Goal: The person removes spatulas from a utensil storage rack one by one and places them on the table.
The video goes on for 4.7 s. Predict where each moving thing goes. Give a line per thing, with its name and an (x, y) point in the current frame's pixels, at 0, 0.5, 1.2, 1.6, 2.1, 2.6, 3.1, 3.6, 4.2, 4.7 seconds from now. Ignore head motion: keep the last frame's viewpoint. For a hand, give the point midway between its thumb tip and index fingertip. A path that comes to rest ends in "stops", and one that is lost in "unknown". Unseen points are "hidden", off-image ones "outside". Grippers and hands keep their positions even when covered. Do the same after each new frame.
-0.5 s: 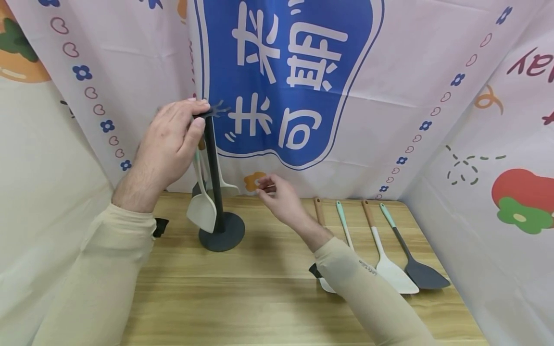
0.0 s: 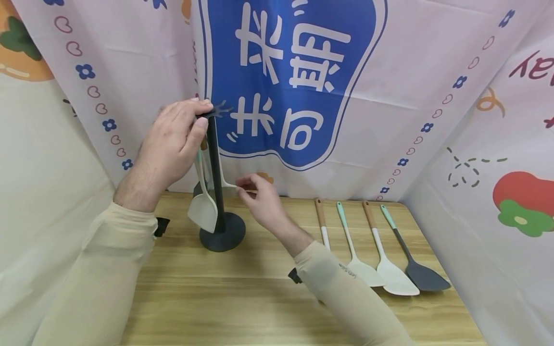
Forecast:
cream spatula with mint handle: (202, 179) (202, 179) (202, 183) (202, 181) (202, 182) (209, 186) (230, 194) (250, 199) (275, 209) (289, 219)
right hand: (229, 186) (201, 184) (192, 186) (192, 186) (193, 188) (201, 192) (221, 199) (240, 205) (265, 214) (276, 220)

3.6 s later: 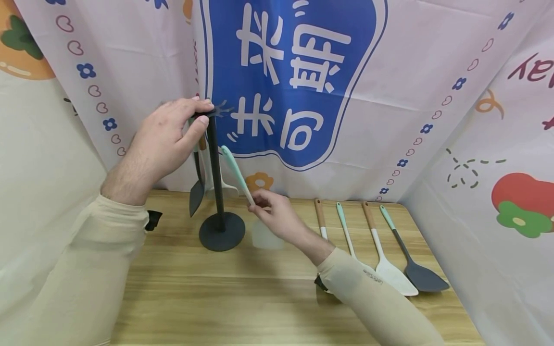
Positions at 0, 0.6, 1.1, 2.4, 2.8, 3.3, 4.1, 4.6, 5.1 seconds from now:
cream spatula with mint handle: (250, 199) (275, 209) (288, 219) (300, 237) (300, 239) (299, 241) stops
right hand: (240, 204) (265, 213) (276, 220) (290, 232) (291, 233) (290, 234) (290, 238) (291, 227) (289, 213)

